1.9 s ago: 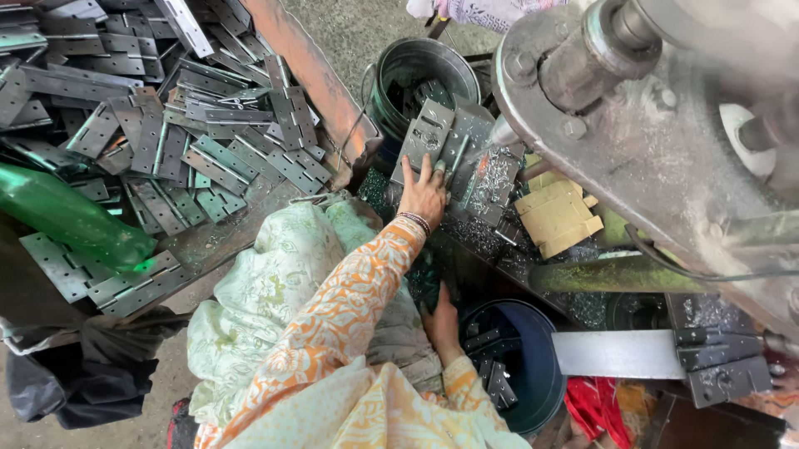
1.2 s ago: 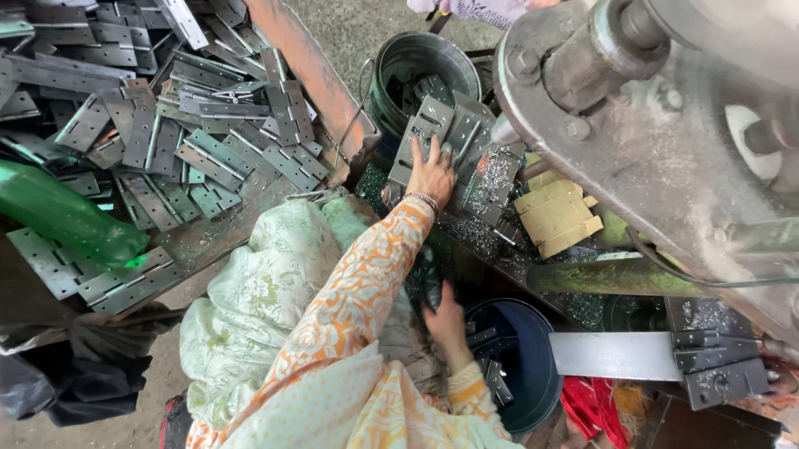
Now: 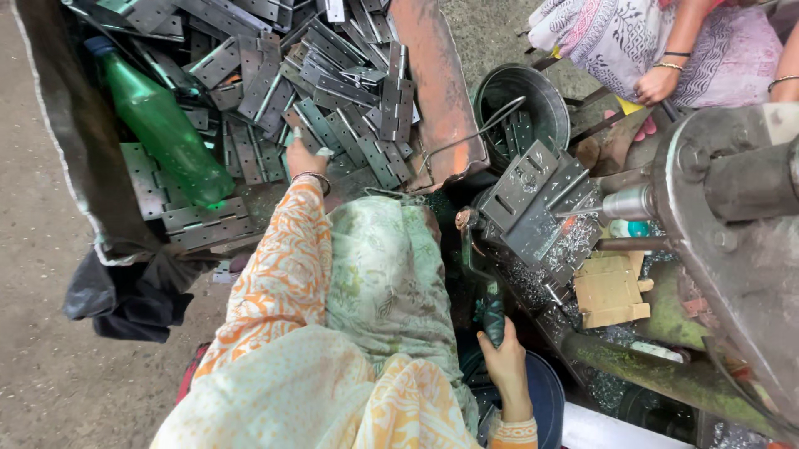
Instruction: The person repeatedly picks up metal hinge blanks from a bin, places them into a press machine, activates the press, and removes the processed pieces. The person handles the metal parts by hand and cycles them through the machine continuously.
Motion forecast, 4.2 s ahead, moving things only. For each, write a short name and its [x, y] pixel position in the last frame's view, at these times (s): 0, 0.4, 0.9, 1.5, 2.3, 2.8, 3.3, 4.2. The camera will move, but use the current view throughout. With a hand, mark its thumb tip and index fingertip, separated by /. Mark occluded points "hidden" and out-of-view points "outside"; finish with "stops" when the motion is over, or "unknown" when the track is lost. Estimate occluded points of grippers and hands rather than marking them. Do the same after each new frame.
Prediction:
steel hinge: [312, 128] [310, 125] [392, 152] [578, 239] [576, 225] [579, 215] [582, 219] [594, 195]
left hand: [328, 152]/[299, 130] [318, 146]/[281, 124] [364, 168]/[347, 118] [527, 253]/[531, 233] [528, 240]/[527, 231] [529, 238]/[529, 227] [531, 248]/[528, 230] [544, 224]/[546, 210]
right hand: [481, 333]/[500, 314] [480, 331]/[499, 312] [487, 330]/[507, 312] [487, 328]/[514, 309] [473, 327]/[500, 310] [481, 326]/[508, 306] [472, 325]/[501, 307] [467, 323]/[494, 307]

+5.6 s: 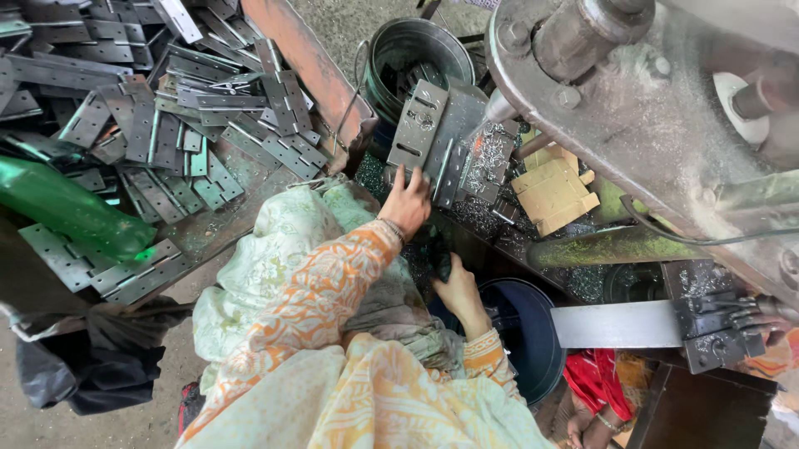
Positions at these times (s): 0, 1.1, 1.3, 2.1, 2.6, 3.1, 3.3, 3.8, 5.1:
green-wrapped lever handle: [437, 258] [451, 276] [451, 276] [428, 265] [428, 269] [431, 259] [423, 268] [427, 271] [424, 256]
steel hinge: [446, 172] [449, 176] [446, 165] [452, 150] [453, 134] [459, 120] [463, 119] [463, 112] [457, 107]
left hand: [427, 209]/[423, 192] [430, 181]/[429, 151] [436, 209]/[433, 181] [441, 195]/[435, 182] [443, 177]/[438, 165] [448, 162]/[444, 149] [447, 161]/[444, 149] [450, 145]/[447, 134] [294, 161]/[260, 155]
right hand: [434, 277]/[450, 251] [456, 218]/[457, 200] [446, 219]/[447, 194] [421, 284]/[441, 261] [426, 283]/[446, 258] [429, 281]/[448, 256] [417, 281]/[436, 258] [422, 285]/[441, 263] [425, 276]/[441, 253]

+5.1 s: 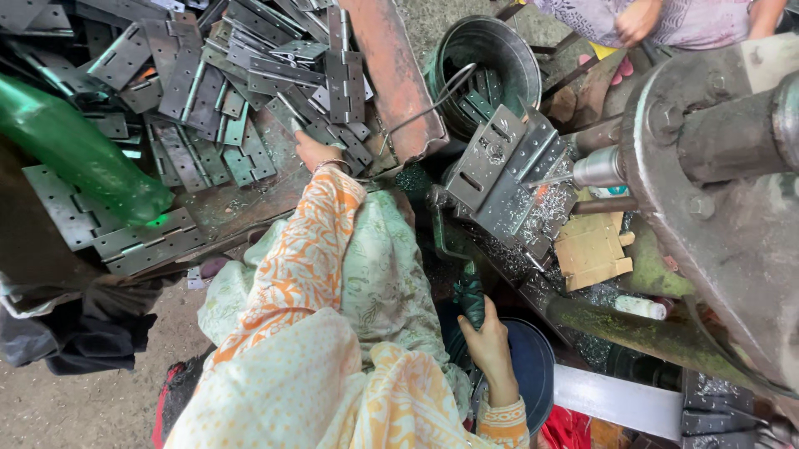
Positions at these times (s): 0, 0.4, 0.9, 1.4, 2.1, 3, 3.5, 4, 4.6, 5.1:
green-wrapped lever handle: [469, 299] [476, 296] [474, 300] [473, 299] [457, 297] [456, 293] [461, 291] [451, 295] [444, 290] [468, 299]
steel hinge: [340, 143] [330, 128] [515, 210] [523, 204] [528, 196] [539, 178] [538, 171] [547, 167] [556, 156] [519, 226]
left hand: [337, 146]/[302, 131] [329, 121]/[284, 88] [487, 252]/[504, 225] [487, 231]/[509, 213] [493, 232]/[488, 213] [506, 209]/[500, 191] [502, 203]/[499, 187] [511, 190]/[507, 174] [516, 176]/[521, 156] [475, 251]/[478, 230]
right hand: [463, 316]/[482, 293] [464, 315]/[482, 291] [464, 317]/[489, 292] [462, 315]/[489, 291] [451, 313]/[476, 290] [448, 307]/[474, 286] [449, 315]/[474, 292] [442, 311]/[469, 288] [435, 307]/[462, 288] [458, 317]/[482, 292]

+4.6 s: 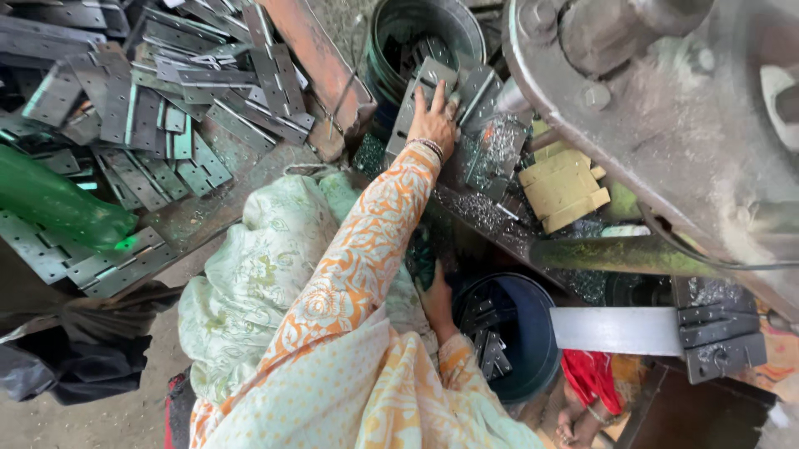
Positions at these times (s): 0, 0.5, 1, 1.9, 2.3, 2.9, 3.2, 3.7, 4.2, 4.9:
green-wrapped lever handle: [423, 259] [441, 260] [444, 254] [444, 254] [428, 258] [429, 257] [439, 258] [433, 265] [428, 260] [421, 262]
steel hinge: [476, 97] [453, 169] [459, 187] [453, 147] [457, 140] [461, 133] [458, 129] [469, 122] [471, 108] [471, 100]
left hand: [455, 130]/[457, 111] [430, 210]/[429, 189] [439, 204]/[445, 184] [437, 187]/[435, 165] [441, 183]/[436, 165] [445, 181]/[441, 159] [448, 172]/[442, 154] [449, 166]/[445, 151] [455, 161]/[451, 142] [453, 149]/[453, 132]
right hand: [418, 277]/[440, 253] [433, 278]/[453, 251] [463, 243]/[473, 226] [440, 257]/[455, 227] [424, 279]/[446, 252] [419, 277]/[440, 254] [434, 282]/[452, 255] [428, 279]/[451, 253] [421, 277]/[442, 252] [418, 282]/[440, 259]

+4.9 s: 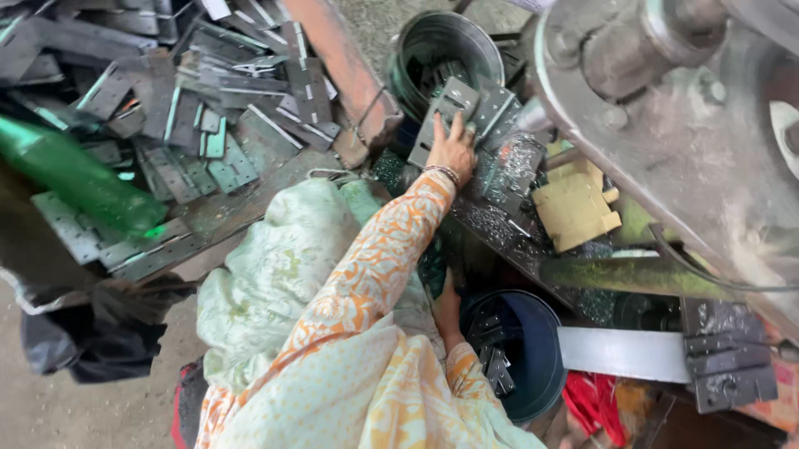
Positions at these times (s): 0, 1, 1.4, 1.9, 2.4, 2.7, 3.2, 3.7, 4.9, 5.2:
green-wrapped lever handle: [433, 271] [452, 265] [456, 267] [451, 267] [450, 265] [434, 271] [442, 270] [453, 263] [444, 271] [436, 267]
steel hinge: [270, 132] [269, 131] [260, 132] [456, 181] [470, 164] [471, 155] [474, 147] [477, 142] [488, 125] [497, 104]
left hand: [473, 162]/[474, 146] [287, 139]/[252, 133] [272, 141]/[240, 114] [444, 169]/[437, 135] [450, 203]/[448, 183] [454, 197]/[451, 176] [466, 184]/[458, 170] [464, 191]/[457, 174] [467, 163]/[468, 148] [477, 143]/[475, 131]
right hand: [429, 290]/[452, 269] [445, 287]/[464, 263] [448, 286]/[465, 260] [444, 288]/[466, 260] [442, 282]/[465, 256] [429, 287]/[453, 262] [438, 293]/[459, 263] [446, 286]/[467, 259] [436, 288]/[458, 264] [429, 284]/[454, 262]

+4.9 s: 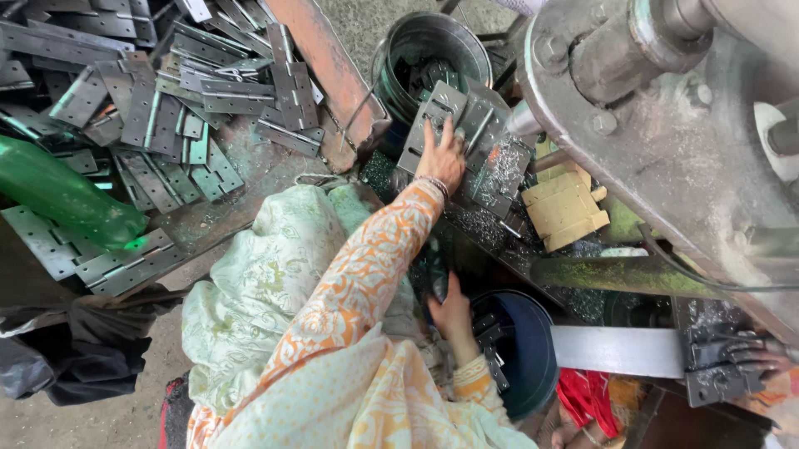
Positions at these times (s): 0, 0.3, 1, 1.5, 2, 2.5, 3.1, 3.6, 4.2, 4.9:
steel hinge: [479, 128] [488, 108] [459, 169] [461, 202] [490, 198] [463, 176] [468, 161] [468, 144] [479, 130] [482, 115]
left hand: [458, 166]/[459, 151] [467, 146]/[465, 133] [439, 207]/[435, 190] [443, 213]/[452, 195] [441, 171]/[446, 145] [448, 207]/[445, 185] [453, 198]/[448, 183] [455, 181]/[452, 166] [463, 165]/[460, 149] [461, 157]/[460, 142]
right hand: [428, 291]/[450, 266] [421, 288]/[446, 265] [435, 289]/[454, 262] [461, 265]/[474, 248] [504, 223]/[516, 213] [448, 269]/[466, 242] [432, 290]/[455, 265] [428, 288]/[451, 264] [421, 290]/[444, 268] [427, 290]/[449, 266]

